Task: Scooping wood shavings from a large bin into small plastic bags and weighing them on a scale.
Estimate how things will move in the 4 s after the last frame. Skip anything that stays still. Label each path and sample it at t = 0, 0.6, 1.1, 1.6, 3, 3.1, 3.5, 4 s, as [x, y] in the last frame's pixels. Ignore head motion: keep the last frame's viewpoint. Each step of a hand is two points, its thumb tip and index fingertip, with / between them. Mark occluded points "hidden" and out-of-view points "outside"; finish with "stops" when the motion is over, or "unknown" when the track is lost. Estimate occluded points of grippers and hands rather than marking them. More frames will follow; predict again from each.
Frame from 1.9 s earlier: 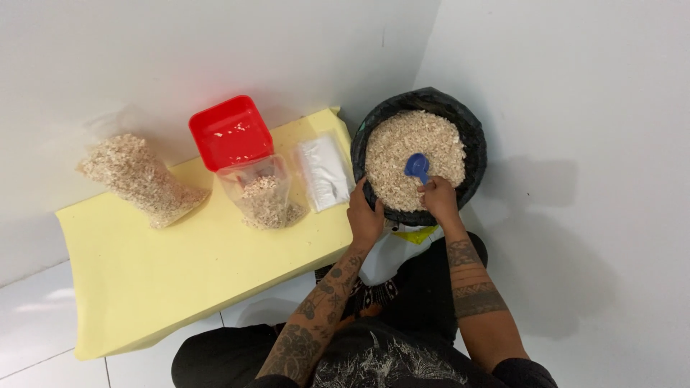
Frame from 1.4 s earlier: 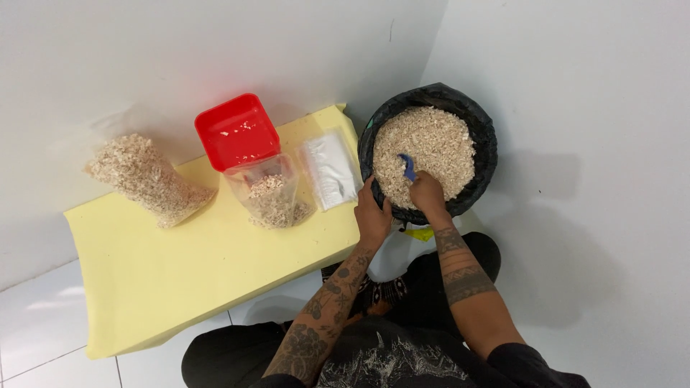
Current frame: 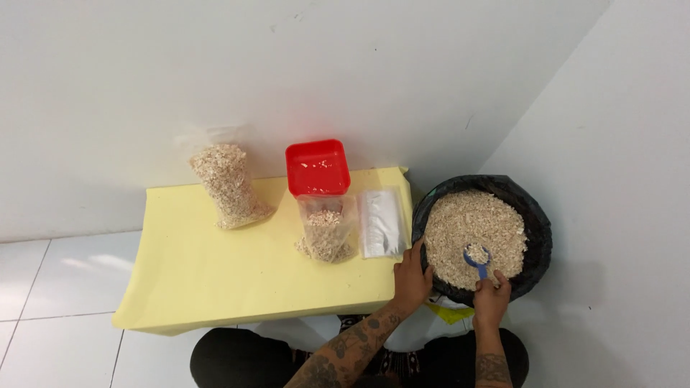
blue plastic measuring scoop: [478, 257] [476, 257] [472, 256] [475, 258] [336, 221] stops
left hand: [430, 269]/[423, 238] [429, 270]/[421, 240] [431, 269]/[421, 241] [434, 271]/[423, 241] [316, 247]/[317, 226] [315, 247]/[316, 225] [311, 235]/[310, 231] [313, 251]/[318, 233]
right hand: [487, 279]/[494, 271] [480, 278]/[482, 270] [479, 279]/[492, 269] [479, 279]/[481, 269] [352, 241]/[349, 227] [352, 240]/[349, 226] [349, 239]/[348, 227] [350, 240]/[341, 229]

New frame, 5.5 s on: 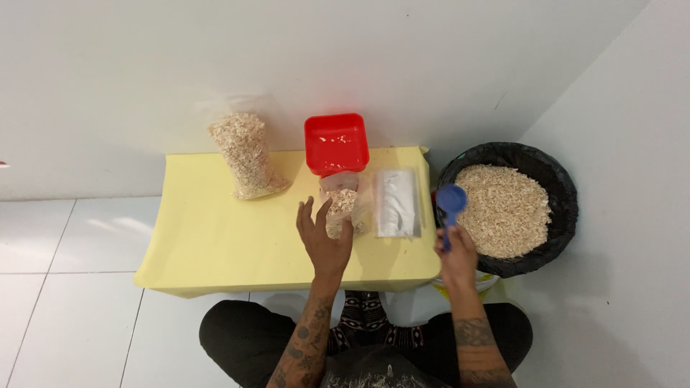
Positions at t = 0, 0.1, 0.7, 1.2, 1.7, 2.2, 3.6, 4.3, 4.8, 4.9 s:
blue plastic measuring scoop: [451, 203] [478, 228] [467, 249] [464, 252] [471, 251] [508, 241] [498, 236] [501, 228] [489, 226] [484, 229]
left hand: [347, 219]/[332, 201] [357, 222]/[342, 212] [446, 249]/[440, 228] [439, 238]/[437, 219] [439, 240]/[434, 220] [437, 241]/[434, 224] [436, 241]/[432, 223] [435, 232]/[432, 214] stops
right hand: [454, 230]/[449, 224] [474, 250]/[470, 244] [465, 270]/[454, 275] [463, 274]/[449, 278] [474, 272]/[463, 269] [508, 259]/[519, 253] [502, 252]/[506, 250] [502, 249]/[510, 245] [495, 245]/[497, 243] [487, 250]/[494, 245]

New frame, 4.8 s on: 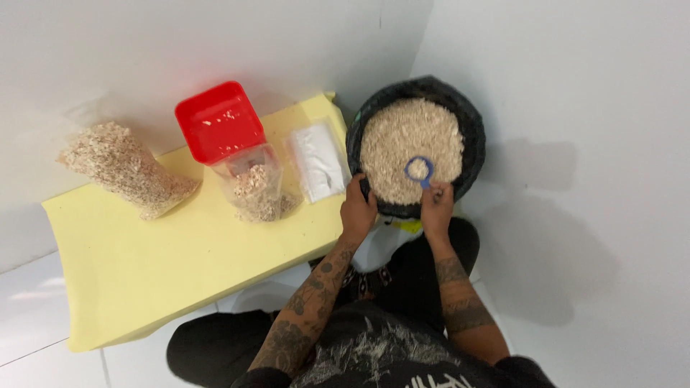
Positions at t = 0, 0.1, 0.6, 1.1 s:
blue plastic measuring scoop: [419, 170] [418, 175] [432, 161] [350, 141]
left hand: [370, 192]/[362, 175] [369, 195]/[361, 178] [357, 228]/[351, 211] [239, 205]/[225, 201]
right hand: [430, 188]/[432, 184] [426, 194]/[432, 187] [440, 176]/[444, 171] [367, 157]/[368, 148]

